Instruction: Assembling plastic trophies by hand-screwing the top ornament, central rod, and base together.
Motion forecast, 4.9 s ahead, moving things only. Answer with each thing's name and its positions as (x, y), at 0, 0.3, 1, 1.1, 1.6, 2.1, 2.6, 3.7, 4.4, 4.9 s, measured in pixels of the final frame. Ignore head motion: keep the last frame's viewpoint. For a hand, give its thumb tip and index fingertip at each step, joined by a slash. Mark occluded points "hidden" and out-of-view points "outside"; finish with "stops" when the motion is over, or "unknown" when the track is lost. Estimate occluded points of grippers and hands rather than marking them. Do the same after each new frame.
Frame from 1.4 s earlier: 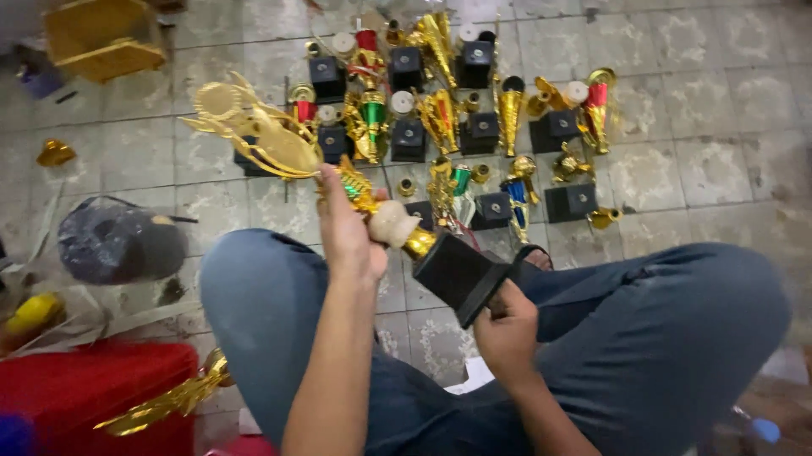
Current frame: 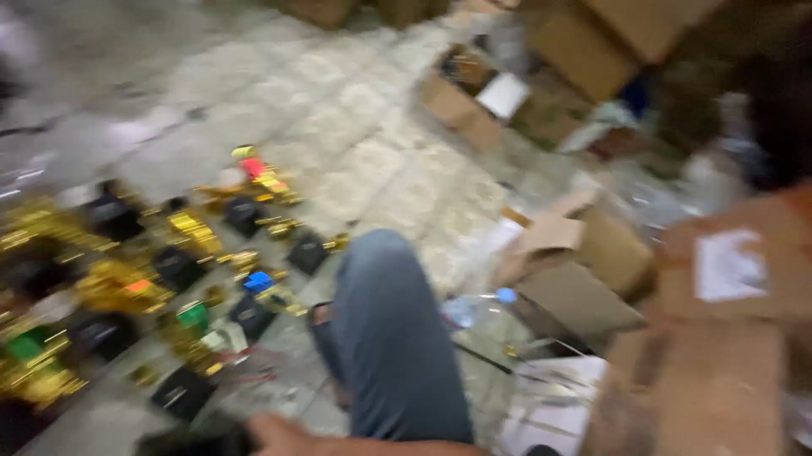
gold trophy with black base: (63, 412) outside outside outside outside (83, 356) (137, 348) (97, 354) (52, 347) (81, 343)
right hand: outside/(252, 437) (275, 430)/(257, 416) (255, 431)/(246, 431) (253, 430)/(238, 425) (207, 413)/(201, 380) outside/(78, 452) outside/(95, 384) (125, 440)/(96, 394) (140, 453)/(102, 385) (104, 403)/(114, 314)

